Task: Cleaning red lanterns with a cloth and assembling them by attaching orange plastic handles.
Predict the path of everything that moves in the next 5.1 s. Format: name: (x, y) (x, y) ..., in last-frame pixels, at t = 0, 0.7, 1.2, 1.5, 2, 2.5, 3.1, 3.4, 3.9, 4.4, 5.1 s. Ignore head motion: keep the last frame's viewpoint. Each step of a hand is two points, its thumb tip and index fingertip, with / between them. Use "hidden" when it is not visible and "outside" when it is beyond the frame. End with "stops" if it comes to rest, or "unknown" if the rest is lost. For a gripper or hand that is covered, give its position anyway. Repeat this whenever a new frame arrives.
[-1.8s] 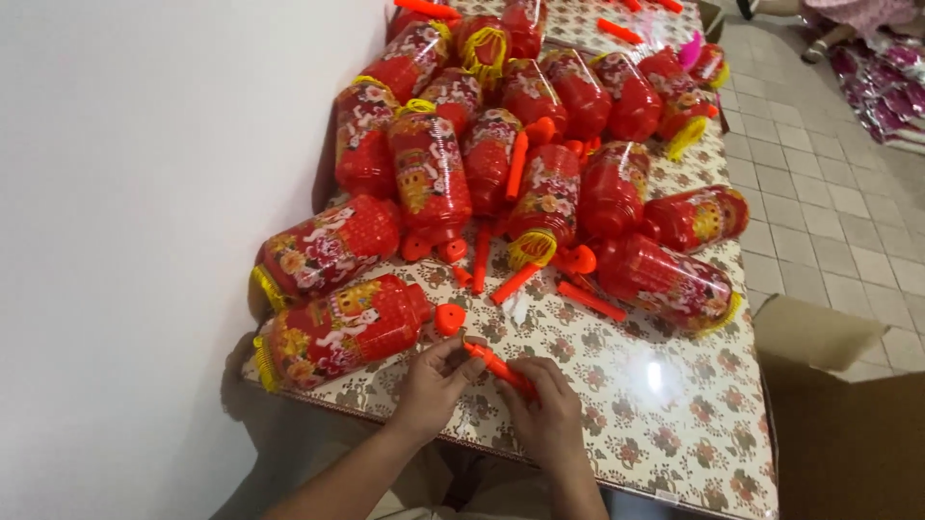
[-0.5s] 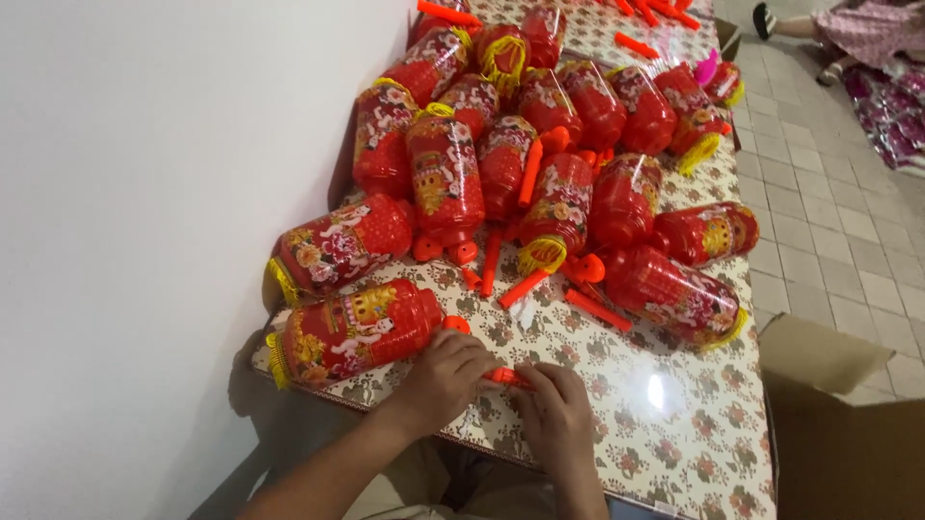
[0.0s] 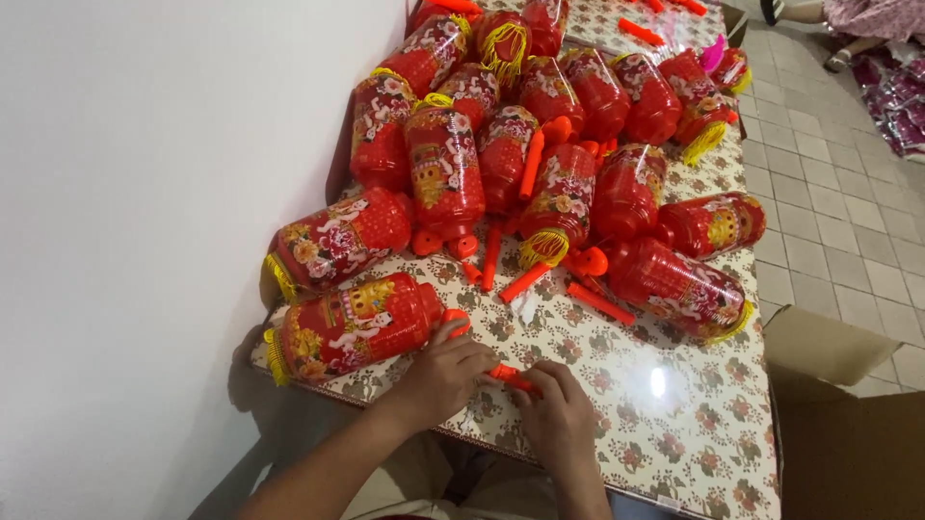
red lantern with yellow tassel: (354, 326) (354, 326) (354, 326) (354, 326) (354, 326) (354, 326) (354, 326) (354, 326) (354, 326) (368, 341) (482, 370)
orange plastic lantern handle: (513, 378) (512, 382) (512, 381) (510, 381) (514, 381) (514, 382) (510, 384) (511, 383) (512, 383) (558, 362) (563, 356)
left hand: (487, 380)/(496, 367) (482, 376)/(496, 370) (481, 380)/(498, 368) (480, 375)/(496, 367) (480, 376)/(496, 371) (488, 373)/(496, 369) (483, 374)/(496, 371) (484, 379)/(498, 371) (494, 384)/(502, 371) (422, 385)/(412, 286) (465, 336)/(491, 324)
right hand: (509, 385)/(522, 375) (496, 394)/(514, 373) (499, 393)/(516, 367) (505, 390)/(514, 374) (506, 390)/(520, 376) (512, 385)/(523, 378) (511, 392)/(515, 381) (508, 393)/(516, 374) (516, 388)/(514, 376) (568, 370)/(561, 352) (572, 368)/(540, 366)

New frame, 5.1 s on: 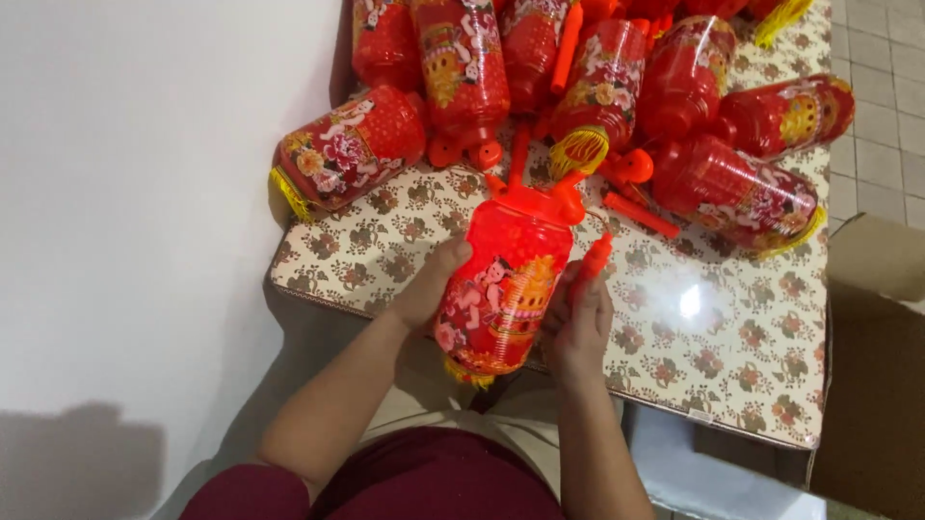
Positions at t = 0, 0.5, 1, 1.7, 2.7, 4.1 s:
red lantern with yellow tassel: (502, 285) (506, 301) (501, 302) stops
orange plastic lantern handle: (590, 269) (583, 281) (583, 285) (578, 287) stops
left hand: (481, 247)/(510, 235) (480, 273)/(512, 258) (475, 274)/(507, 250) (477, 279)/(508, 269) stops
right hand: (599, 281)/(563, 280) (595, 295)/(559, 295) (591, 294)/(562, 283) (583, 298)/(551, 307) (587, 298)/(551, 303) (587, 296)/(558, 319)

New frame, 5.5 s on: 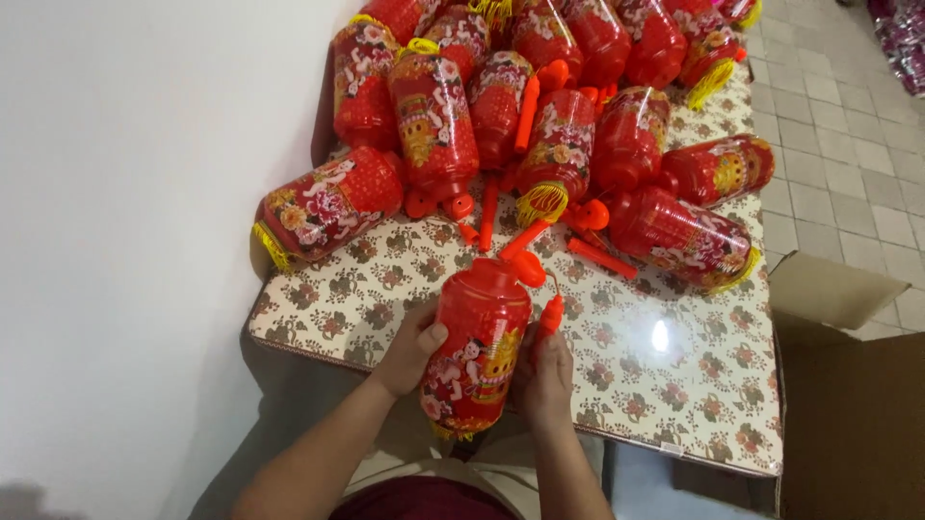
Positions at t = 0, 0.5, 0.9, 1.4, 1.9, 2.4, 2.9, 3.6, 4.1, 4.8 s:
red lantern with yellow tassel: (476, 348) (476, 349) (477, 350) (388, 317) (352, 291) stops
orange plastic lantern handle: (549, 325) (547, 327) (547, 327) (553, 309) (526, 339) (520, 349) (516, 353) (519, 334) stops
left hand: (456, 323)/(486, 308) (448, 324)/(483, 303) (453, 326)/(485, 307) (423, 337)/(402, 259) (511, 374)/(527, 331) (500, 356)/(509, 324) (502, 345)/(485, 345) (486, 339)/(503, 320) stops
right hand: (552, 337)/(520, 348) (549, 342)/(528, 353) (548, 335)/(530, 356) (554, 316)/(533, 303) (522, 342)/(506, 340) (517, 354)/(505, 344) (512, 362)/(506, 338) (510, 345)/(514, 325) (514, 339)/(517, 326) (505, 341)/(509, 316)

